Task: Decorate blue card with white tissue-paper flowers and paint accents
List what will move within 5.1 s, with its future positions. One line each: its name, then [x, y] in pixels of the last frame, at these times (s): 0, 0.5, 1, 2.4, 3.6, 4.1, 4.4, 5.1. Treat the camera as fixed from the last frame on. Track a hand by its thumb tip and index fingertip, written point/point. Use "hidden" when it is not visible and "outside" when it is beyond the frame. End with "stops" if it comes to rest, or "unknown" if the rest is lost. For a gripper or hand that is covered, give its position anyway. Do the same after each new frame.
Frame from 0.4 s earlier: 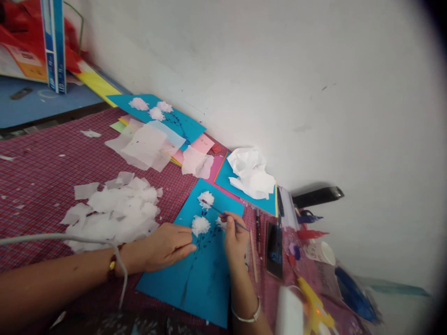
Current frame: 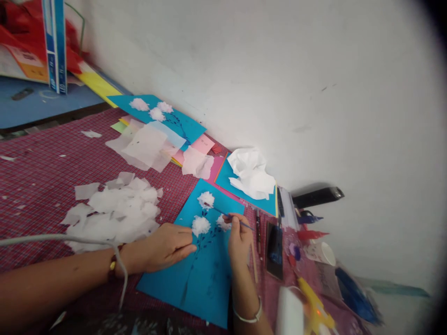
thin blue paintbrush: [229, 216] [230, 217] [232, 215] [235, 218] [237, 212] [240, 212] [236, 213] [229, 215]
right hand: [235, 217]/[227, 217] [239, 217]/[232, 218] [240, 215]/[233, 216] [236, 220]/[229, 218] [243, 212]/[240, 213] [252, 213]/[245, 215] [247, 212]/[241, 214] [233, 216]/[226, 215]

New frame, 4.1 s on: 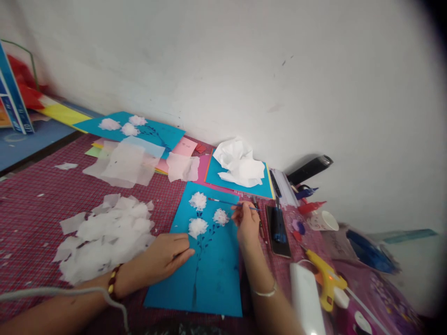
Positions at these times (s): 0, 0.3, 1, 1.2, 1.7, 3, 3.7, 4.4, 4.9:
thin blue paintbrush: [233, 204] [229, 206] [222, 210] [218, 202] [209, 190] [216, 197] [220, 189] stops
left hand: [194, 251]/[182, 261] [194, 251]/[183, 261] [194, 253]/[185, 260] [193, 260]/[186, 263] stops
right hand: [244, 202]/[239, 206] [239, 202]/[235, 206] [225, 210]/[220, 211] [217, 202]/[215, 202] [209, 183]/[210, 189] [221, 187]/[220, 193] [224, 179]/[224, 183] [226, 176]/[226, 182] [230, 179]/[228, 184]

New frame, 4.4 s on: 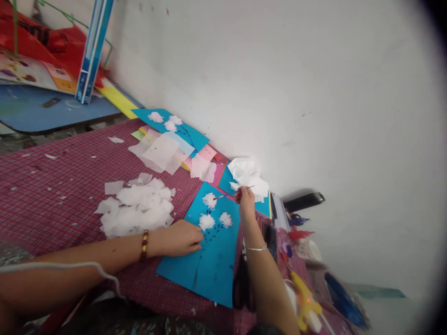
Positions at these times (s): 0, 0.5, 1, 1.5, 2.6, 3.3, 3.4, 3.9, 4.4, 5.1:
thin blue paintbrush: [233, 193] [234, 193] [277, 203] [336, 260] [315, 247] [238, 195] stops
right hand: [241, 185]/[238, 189] [244, 188]/[240, 191] [275, 198]/[271, 201] [346, 260]/[338, 260] [325, 247]/[317, 249] [248, 191]/[242, 194] [247, 190]/[241, 193] [247, 190]/[241, 193] [248, 189]/[242, 192] [244, 188]/[239, 191]

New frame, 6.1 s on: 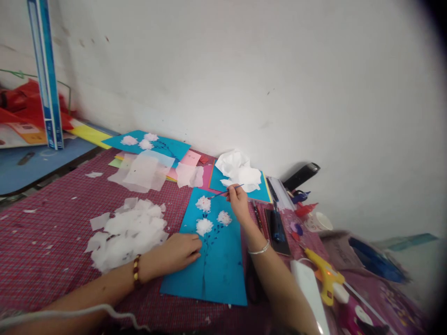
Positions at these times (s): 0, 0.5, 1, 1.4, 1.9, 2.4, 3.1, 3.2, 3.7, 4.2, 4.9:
thin blue paintbrush: [226, 192] [227, 193] [228, 196] [226, 196] [221, 198] [222, 201] [234, 216] [234, 217] [234, 221] [231, 224] [231, 228]
left hand: [199, 254]/[194, 257] [199, 255]/[194, 256] [199, 254]/[194, 257] [200, 253]/[194, 257] [199, 255]/[194, 257] [199, 255]/[194, 257] [205, 274]/[199, 273] [209, 296]/[205, 295] [215, 319]/[214, 312] [220, 289]/[210, 289] [211, 277]/[205, 278]
right hand: [231, 186]/[228, 190] [233, 186]/[230, 191] [233, 190]/[230, 195] [230, 192]/[227, 197] [226, 193]/[223, 198] [229, 196]/[226, 200] [246, 210]/[241, 213] [245, 211]/[240, 215] [240, 217]/[236, 221] [240, 221]/[235, 224] [234, 229]/[227, 228]

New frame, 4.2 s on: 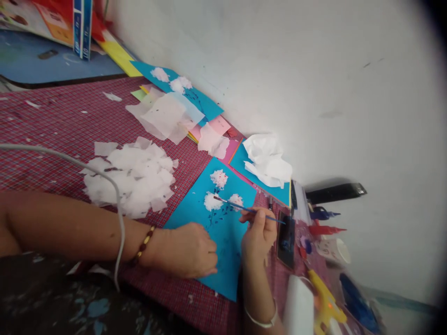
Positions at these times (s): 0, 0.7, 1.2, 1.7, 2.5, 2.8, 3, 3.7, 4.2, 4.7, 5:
thin blue paintbrush: [248, 210] [249, 214] [247, 209] [258, 211] [349, 270] [346, 266] [349, 260] [259, 212] stops
left hand: [212, 272]/[201, 267] [203, 254]/[198, 252] [205, 255]/[199, 251] [203, 253]/[197, 250] [205, 247]/[194, 248] [206, 247]/[194, 248] [205, 247]/[195, 246] [205, 251]/[197, 247] stops
right hand: [261, 211]/[252, 212] [253, 217]/[243, 212] [255, 213]/[247, 211] [263, 212]/[255, 210] [354, 268]/[339, 264] [348, 265]/[336, 264] [360, 259]/[344, 257] [271, 212]/[261, 211] [270, 210]/[260, 210] [266, 212]/[255, 211] [266, 214]/[254, 212]

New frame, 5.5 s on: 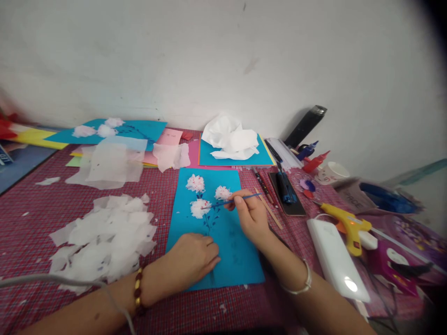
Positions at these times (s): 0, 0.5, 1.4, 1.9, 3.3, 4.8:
thin blue paintbrush: [233, 201] [232, 205] [234, 202] [234, 201] [266, 189] [230, 199]
right hand: [237, 197]/[229, 201] [234, 201]/[224, 206] [238, 197]/[231, 203] [236, 199]/[229, 203] [270, 188]/[257, 189] [235, 198]/[228, 200]

